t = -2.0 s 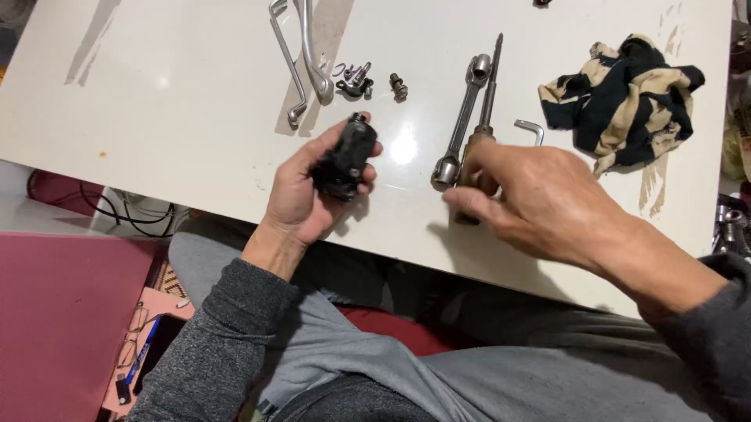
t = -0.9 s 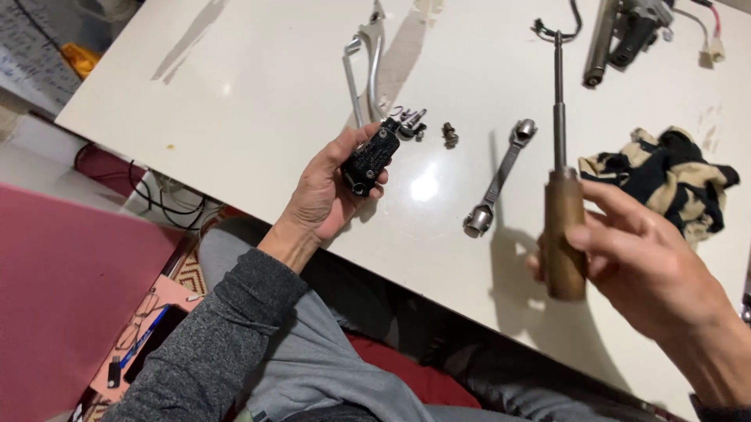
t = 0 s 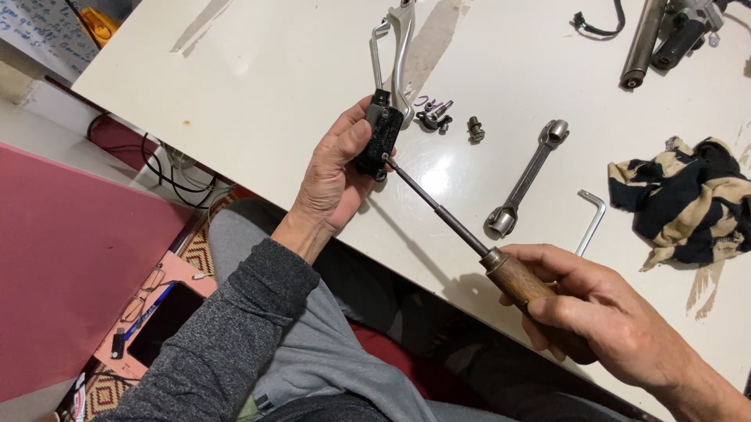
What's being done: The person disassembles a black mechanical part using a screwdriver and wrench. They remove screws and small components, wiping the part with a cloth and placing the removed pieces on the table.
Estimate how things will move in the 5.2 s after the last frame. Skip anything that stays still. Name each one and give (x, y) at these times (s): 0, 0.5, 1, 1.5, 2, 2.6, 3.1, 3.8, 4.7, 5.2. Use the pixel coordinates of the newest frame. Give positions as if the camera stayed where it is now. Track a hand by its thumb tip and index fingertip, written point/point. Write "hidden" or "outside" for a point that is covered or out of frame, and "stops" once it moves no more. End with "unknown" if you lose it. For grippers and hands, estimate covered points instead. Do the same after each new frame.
black brake master cylinder: (378, 137) (379, 137) (375, 142) (379, 145) (384, 149) (380, 153) (377, 142) (383, 144) stops
wooden-handled screwdriver: (493, 259) (497, 263) (497, 267) (497, 266) (497, 271) (494, 275) (506, 250) (535, 250) (523, 247) (523, 250)
small cover screw: (385, 113) (392, 127) (385, 138) (389, 143) (396, 147) (391, 148) (388, 134) (394, 131) (401, 139) (399, 141)
small cover screw: (385, 156) (390, 163) (386, 169) (388, 172) (391, 176) (385, 176) (384, 166) (390, 165) hidden hidden
left hand: (367, 125)/(375, 101) (385, 144)/(374, 100) (377, 141)/(369, 103) (379, 139)/(372, 106) (381, 137)/(383, 114) (369, 133)/(377, 116) (364, 122)/(375, 107) (365, 122)/(380, 107) (382, 131)/(385, 110) (385, 135)/(386, 113)
right hand: (537, 305)/(490, 259) (546, 306)/(497, 266) (553, 300)/(495, 265) (524, 309)/(498, 258) (529, 296)/(488, 256) (498, 296)/(521, 329) (561, 260)/(533, 239) (550, 304)/(549, 252) (537, 295)/(531, 252) (537, 304)/(538, 251)

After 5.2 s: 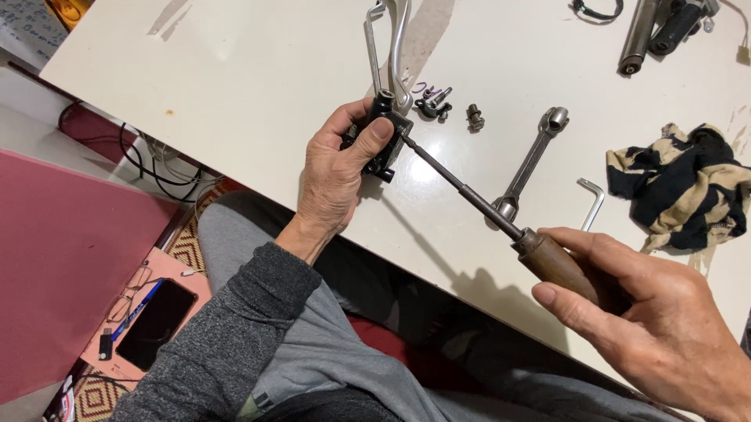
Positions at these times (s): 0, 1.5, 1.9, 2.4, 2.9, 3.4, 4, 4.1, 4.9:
wooden-handled screwdriver: (527, 243) (524, 247) (550, 243) (537, 203) (543, 201) (552, 186) (557, 180) (554, 184) (556, 188)
small cover screw: (399, 131) hidden (440, 142) (392, 123) (401, 122) stops
left hand: (385, 124)/(385, 101) (377, 124)/(371, 111) (383, 124)/(376, 112) (373, 114)/(378, 101) (375, 112)/(381, 93) stops
right hand: (542, 297)/(542, 243) (557, 293)/(531, 243) (543, 288)/(568, 228) (624, 200)/(597, 201) (641, 204)/(599, 204) (644, 222)/(655, 178) (651, 217)/(660, 166) (666, 200)/(650, 175) (649, 224)/(658, 178)

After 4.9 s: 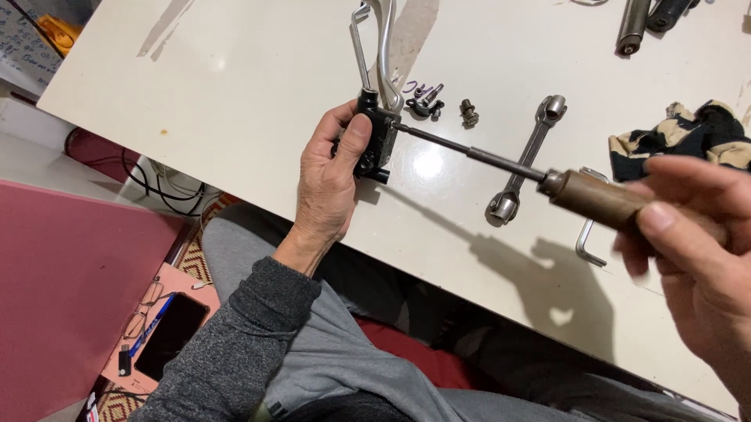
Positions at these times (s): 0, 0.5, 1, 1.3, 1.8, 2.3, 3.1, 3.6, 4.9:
wooden-handled screwdriver: (553, 183) (559, 173) (548, 189) (546, 183) (548, 189) (546, 187) (544, 197) (538, 209) (532, 218)
right hand: (652, 216)/(660, 165) (661, 200)/(664, 154) (655, 201)/(632, 179) (654, 185)/(620, 181) (656, 212)/(637, 174) (620, 246)/(630, 180) (611, 247)/(609, 188) (583, 269)/(586, 206) (598, 234)/(573, 205)

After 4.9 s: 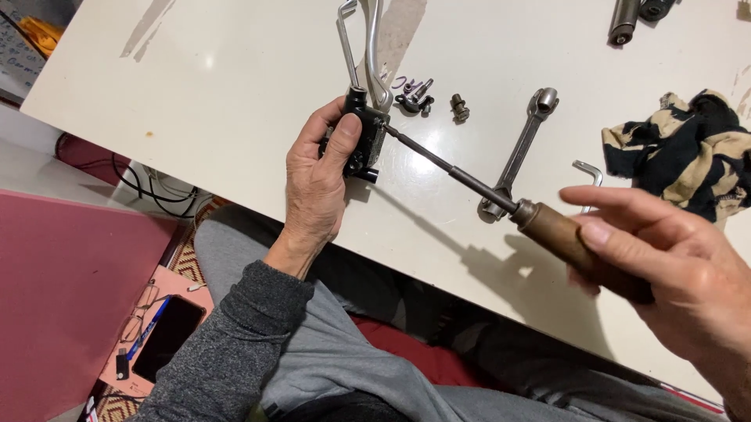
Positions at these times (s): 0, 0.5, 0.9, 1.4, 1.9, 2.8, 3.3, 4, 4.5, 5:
wooden-handled screwdriver: (523, 213) (529, 210) (541, 197) (544, 187) (549, 175) (545, 175) (551, 176) (544, 174) stops
left hand: (351, 123)/(353, 98) (369, 135)/(357, 100) (369, 136)/(358, 102) (364, 131)/(355, 100) (363, 130)/(356, 100) (363, 129)/(354, 100) (367, 130)/(358, 100) (362, 129)/(354, 99) stops
right hand: (589, 229)/(565, 200) (595, 219)/(562, 198) (627, 193)/(596, 184) (632, 210)/(639, 172) (630, 220)/(662, 158) (630, 210)/(633, 164) (670, 187)/(638, 166) (657, 183)/(625, 165) (656, 199)/(644, 153) (626, 219)/(640, 160)

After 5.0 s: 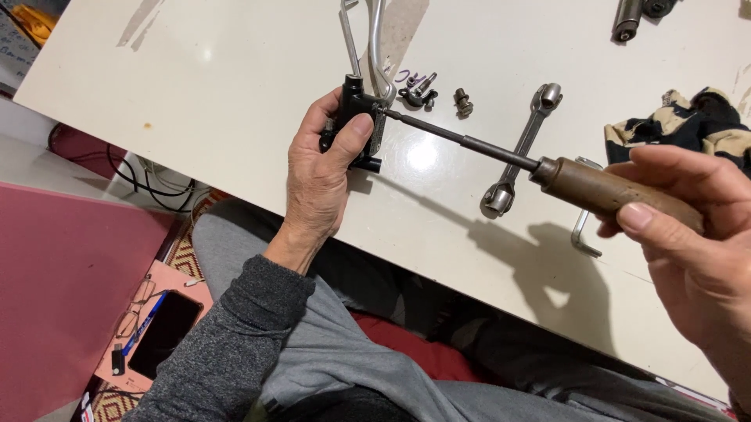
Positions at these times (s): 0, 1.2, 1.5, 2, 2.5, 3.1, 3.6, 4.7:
black brake master cylinder: (360, 124) (369, 121) (366, 119) (383, 148) (424, 136) (432, 115) (415, 107) (386, 125)
wooden-handled screwdriver: (544, 171) (542, 194) (549, 194) (565, 190) (569, 196) (592, 190) (590, 189) (546, 220)
small cover screw: (385, 111) (393, 106) hidden hidden hidden hidden (451, 93) (451, 93)
small cover screw: hidden hidden hidden hidden hidden (438, 132) (424, 121) (406, 145)
left hand: (363, 120)/(355, 90) (375, 108)/(370, 80) (368, 106)/(363, 83) (383, 117)/(404, 111) (427, 100)/(444, 105) (442, 80)/(439, 86) (420, 67)/(427, 78) (382, 137)/(379, 86)
right hand: (629, 216)/(644, 157) (583, 255)/(581, 195) (595, 249)/(584, 195) (606, 243)/(596, 196) (613, 247)/(598, 201) (630, 241)/(620, 197) (634, 238)/(619, 196) (603, 262)/(582, 218)

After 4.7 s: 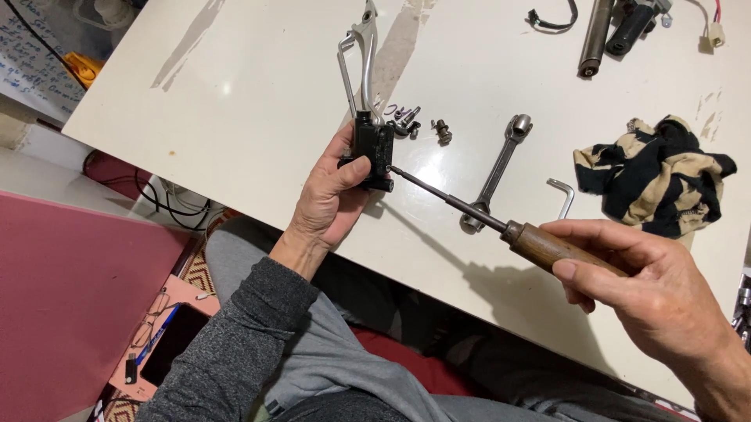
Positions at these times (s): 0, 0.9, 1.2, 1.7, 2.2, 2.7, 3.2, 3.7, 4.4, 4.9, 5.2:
wooden-handled screwdriver: (512, 232) (507, 243) (510, 238) (524, 211) (528, 206) stops
left hand: (368, 161)/(368, 118) (373, 175)/(365, 118) (375, 178)/(367, 120) (375, 165)/(368, 119) stops
right hand: (559, 269)/(544, 230) (564, 264)/(525, 259) (543, 285)/(540, 236) (609, 197)/(591, 197) (608, 217)/(605, 196) (602, 241)/(646, 166) (613, 207)/(615, 173) (616, 212)/(618, 186) (599, 221)/(611, 187) (629, 197)/(606, 190) (604, 215)/(602, 190)

